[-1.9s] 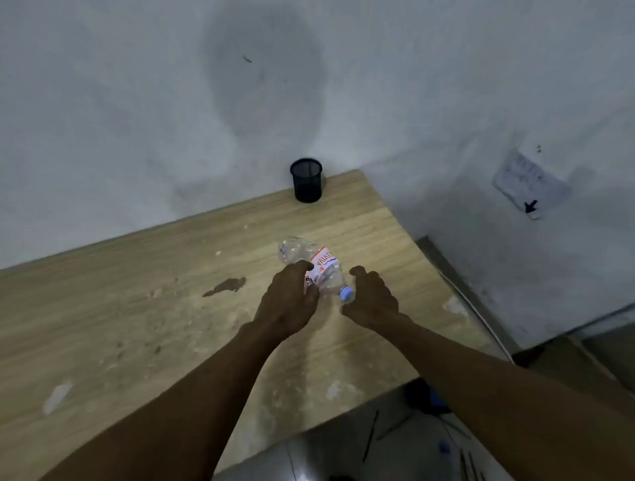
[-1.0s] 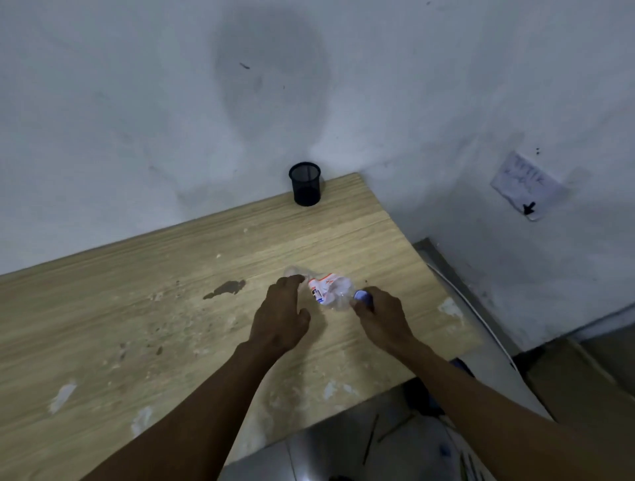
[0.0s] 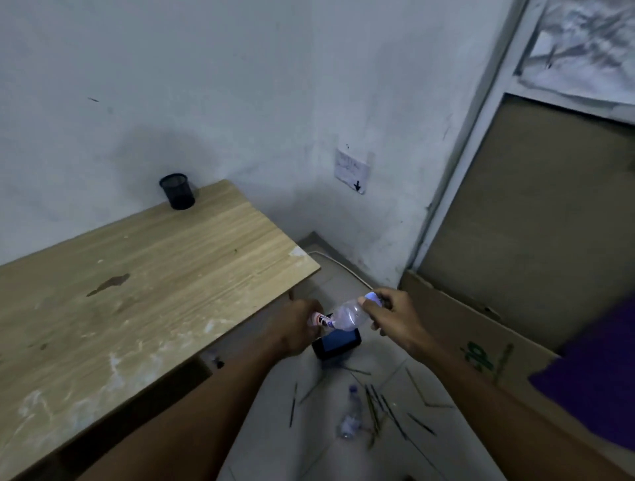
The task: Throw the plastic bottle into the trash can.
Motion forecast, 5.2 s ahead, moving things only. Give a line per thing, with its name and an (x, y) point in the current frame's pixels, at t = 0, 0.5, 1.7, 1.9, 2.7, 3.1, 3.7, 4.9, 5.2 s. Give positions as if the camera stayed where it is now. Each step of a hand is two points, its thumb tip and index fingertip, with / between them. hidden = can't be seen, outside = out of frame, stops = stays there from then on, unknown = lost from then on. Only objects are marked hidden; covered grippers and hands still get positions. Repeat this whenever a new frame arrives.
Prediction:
crushed plastic bottle with red and white label: (340, 316) (404, 304) (358, 341) (355, 344) hidden hidden hidden hidden hidden
clear plastic bottle with blue cap and pale label: (350, 417) (350, 417) (350, 417) (350, 417) (350, 417) (350, 417) (354, 411) (342, 343) (336, 344)
blue swing lid of the trash can: (337, 340) (337, 340) (331, 318) (331, 317) stops
left hand: (321, 328)/(318, 320) (373, 325)/(363, 299) (332, 338)/(323, 322) (328, 336)/(321, 321) stops
right hand: (360, 299)/(361, 305) (411, 296)/(413, 302) (361, 335)/(361, 330) (356, 339)/(356, 334) (341, 340)/(345, 335) (354, 378)/(356, 373) (349, 392)/(353, 389) (347, 335)/(349, 325) (341, 340)/(345, 335)

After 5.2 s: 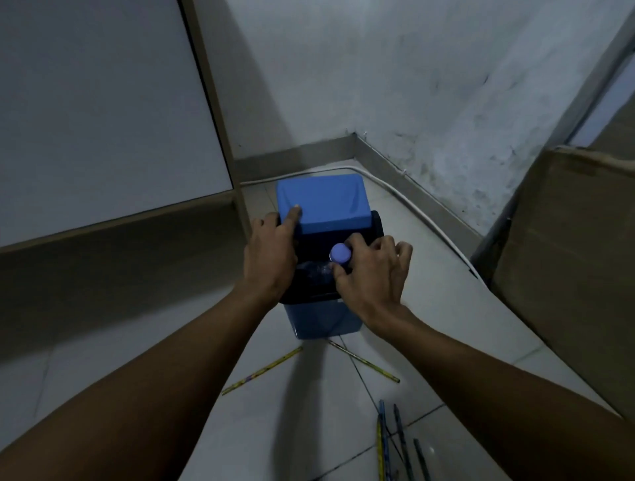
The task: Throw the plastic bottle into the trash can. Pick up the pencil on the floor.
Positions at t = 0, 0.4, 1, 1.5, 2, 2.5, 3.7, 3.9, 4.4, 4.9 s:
clear plastic bottle with blue cap and pale label: (319, 270) (325, 271) (322, 271) (339, 280) hidden hidden hidden hidden hidden hidden
blue swing lid of the trash can: (323, 204) (326, 202) (326, 205) (331, 216) (339, 235) (343, 247) stops
yellow patterned pencil: hidden hidden hidden (213, 378) (213, 378) (213, 378) (217, 376) (203, 387) (256, 389) (280, 409)
yellow patterned pencil: (262, 370) (262, 370) (262, 370) (262, 370) (262, 370) (262, 370) (262, 370) (254, 376) (280, 391) (290, 394)
left hand: (296, 243)/(291, 201) (302, 244)/(295, 200) (305, 237)/(299, 205) (320, 238)/(300, 213) (325, 233)/(307, 224) (325, 235)/(313, 228) (226, 371)/(219, 365) (212, 359)/(210, 356) (281, 395)/(278, 389) (303, 378)/(305, 387)
right hand: (335, 261)/(349, 253) (367, 268)/(361, 267) (365, 266)/(362, 260) (342, 278)/(369, 275) (363, 290)/(373, 278) (371, 289)/(405, 245) (300, 378)/(299, 372) (289, 362)/(283, 346) (296, 384)/(292, 381) (367, 363)/(371, 355)

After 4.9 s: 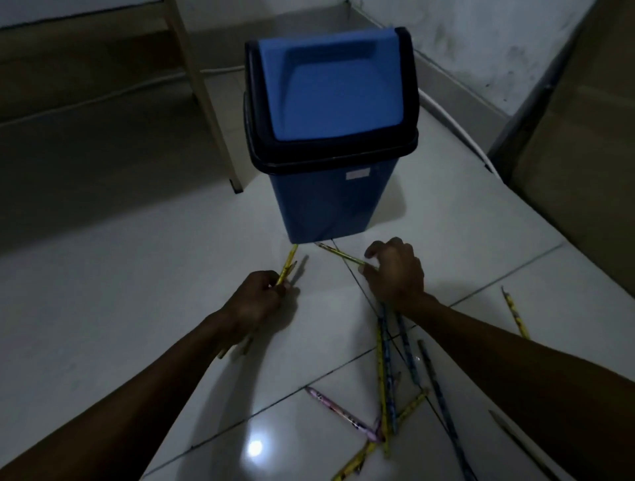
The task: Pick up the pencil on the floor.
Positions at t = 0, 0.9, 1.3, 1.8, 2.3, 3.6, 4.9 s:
yellow patterned pencil: (258, 309) (301, 352) (310, 359) hidden hidden hidden hidden
yellow patterned pencil: (272, 296) (311, 337) (319, 344) (378, 339) (335, 329) (297, 417) (451, 386)
green and yellow pencil: (359, 262) (390, 329) (421, 311) (456, 328) (412, 313) (435, 369) (568, 399)
yellow patterned pencil: (382, 389) (382, 389) (382, 389) (397, 407) (353, 360) hidden hidden
blue patterned pencil: (389, 372) (391, 371) (427, 341) (473, 365) hidden hidden hidden
short blue pencil: (407, 349) (407, 349) (407, 349) (407, 349) (413, 358) (443, 393) hidden
dark blue patterned pencil: (444, 409) (444, 409) (444, 409) (444, 409) (444, 409) (444, 409) (512, 448)
pink patterned pencil: (342, 414) (342, 414) (342, 414) (342, 414) (342, 414) (330, 409) hidden
yellow patterned pencil: (382, 434) (382, 434) (382, 434) (382, 434) (382, 434) (382, 434) outside
left hand: (288, 282)/(292, 292) (328, 321)/(325, 331) (339, 325)/(336, 334) (396, 351)/(370, 340) (345, 298)/(350, 306) (329, 380)/(326, 406) (441, 362)/(429, 367)
right hand: (364, 265)/(370, 257) (371, 350)/(397, 350) (414, 327)/(414, 341) (423, 336)/(439, 346) (389, 332)/(410, 331) (403, 382)/(431, 393) (540, 401)/(535, 399)

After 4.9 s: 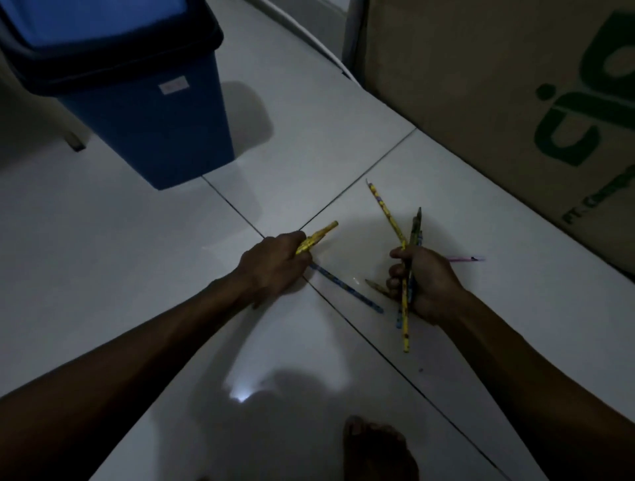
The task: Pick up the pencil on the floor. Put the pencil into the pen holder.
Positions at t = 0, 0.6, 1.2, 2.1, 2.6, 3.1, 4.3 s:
yellow patterned pencil: (290, 254) (330, 272) (314, 223) (366, 218) (375, 222) (331, 189) hidden
green and yellow pencil: (414, 248) (415, 280) hidden hidden hidden hidden hidden
dark blue patterned pencil: (339, 283) (363, 286) (350, 216) (407, 205) (421, 209) (373, 151) hidden
purple-pink pencil: hidden hidden hidden (375, 224) (387, 223) (342, 186) hidden
yellow patterned pencil: (389, 217) (389, 217) (389, 217) (487, 253) (480, 269) (482, 242) hidden
light pink pencil: (456, 260) (456, 260) (452, 260) (446, 261) (438, 262) (448, 236) hidden
short dark pencil: (383, 291) (401, 299) (421, 218) (489, 228) hidden hidden hidden
left hand: (311, 250)/(304, 258) (359, 303)/(352, 282) (340, 217)/(327, 225) (405, 200)/(399, 217) (414, 202)/(410, 219) (368, 164)/(366, 183) unknown
right hand: (397, 257)/(392, 257) (398, 307)/(412, 305) (418, 211)/(418, 219) (478, 230)/(471, 236) (439, 266)/(445, 256) (450, 227)/(441, 235) unknown

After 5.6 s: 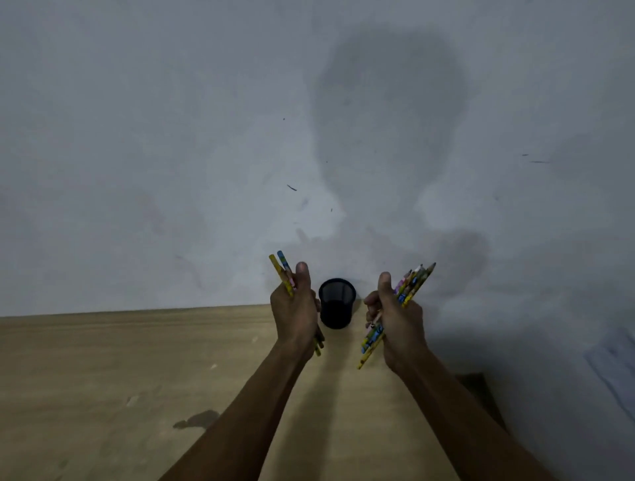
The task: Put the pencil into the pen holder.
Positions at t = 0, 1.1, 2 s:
left hand: (301, 264)/(309, 295) (337, 269)/(339, 278) (340, 287)/(330, 273)
right hand: (383, 274)/(367, 303) (346, 266)/(343, 279) (337, 284)/(343, 285)

